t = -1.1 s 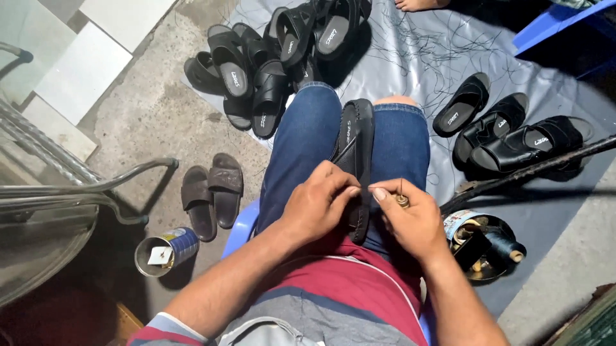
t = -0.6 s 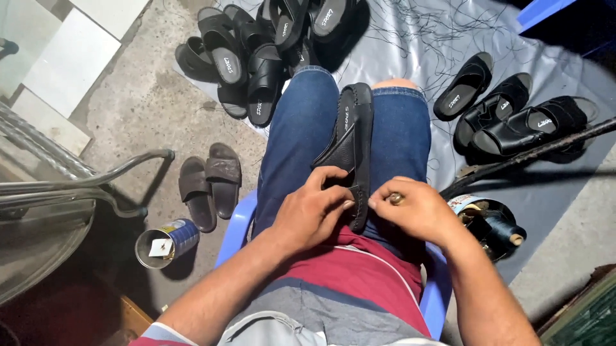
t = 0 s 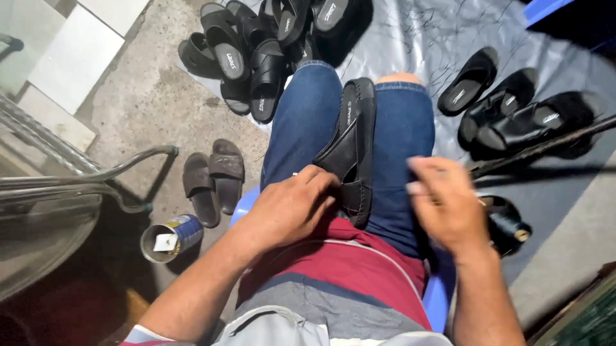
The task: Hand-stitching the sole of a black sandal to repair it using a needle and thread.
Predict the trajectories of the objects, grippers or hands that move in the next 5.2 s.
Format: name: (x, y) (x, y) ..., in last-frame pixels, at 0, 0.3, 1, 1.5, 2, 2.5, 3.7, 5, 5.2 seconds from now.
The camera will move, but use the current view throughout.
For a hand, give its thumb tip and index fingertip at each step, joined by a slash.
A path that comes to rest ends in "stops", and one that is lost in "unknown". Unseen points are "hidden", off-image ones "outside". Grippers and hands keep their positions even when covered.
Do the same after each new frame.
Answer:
black cross-strap sandal: (351, 150) (348, 151) (357, 151) (355, 149) (351, 153) (356, 149) (361, 145) (363, 141) (364, 138)
brass-handled stitching awl: (397, 193) (397, 193) (403, 194) (399, 196) (415, 230) hidden (370, 178) stops
left hand: (328, 200)/(334, 186) (321, 210)/(323, 207) (334, 176)/(350, 158) (325, 172)/(349, 158) (256, 139)/(269, 159) (351, 200)/(348, 177) (358, 200)/(349, 186) (365, 197)/(363, 167) (365, 202)/(366, 164)
right hand: (416, 188)/(410, 165) (377, 187)/(375, 183) (375, 184)/(371, 180) (372, 185)/(368, 178) (387, 233)/(382, 227) (406, 202)/(386, 184) (391, 189)/(376, 182) (387, 190)/(377, 179) (391, 188)/(381, 185)

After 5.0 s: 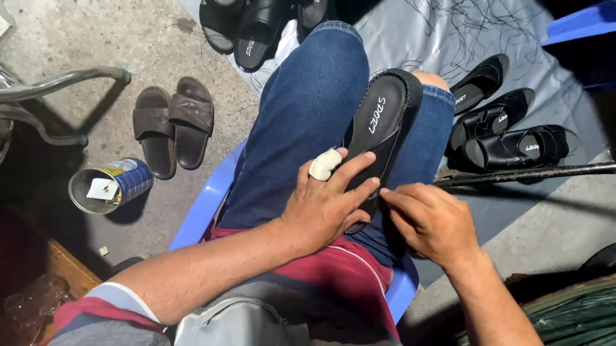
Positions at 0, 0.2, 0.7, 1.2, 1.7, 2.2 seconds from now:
left hand: (367, 215)/(374, 183) (368, 224)/(383, 185) (352, 213)/(369, 170) (314, 215)/(312, 215) (360, 198)/(370, 182) (366, 199)/(390, 203)
right hand: (390, 209)/(383, 196) (397, 211)/(388, 206) (392, 206)/(386, 194) (387, 214)/(381, 195) (388, 216)/(380, 198) (383, 218)/(380, 209)

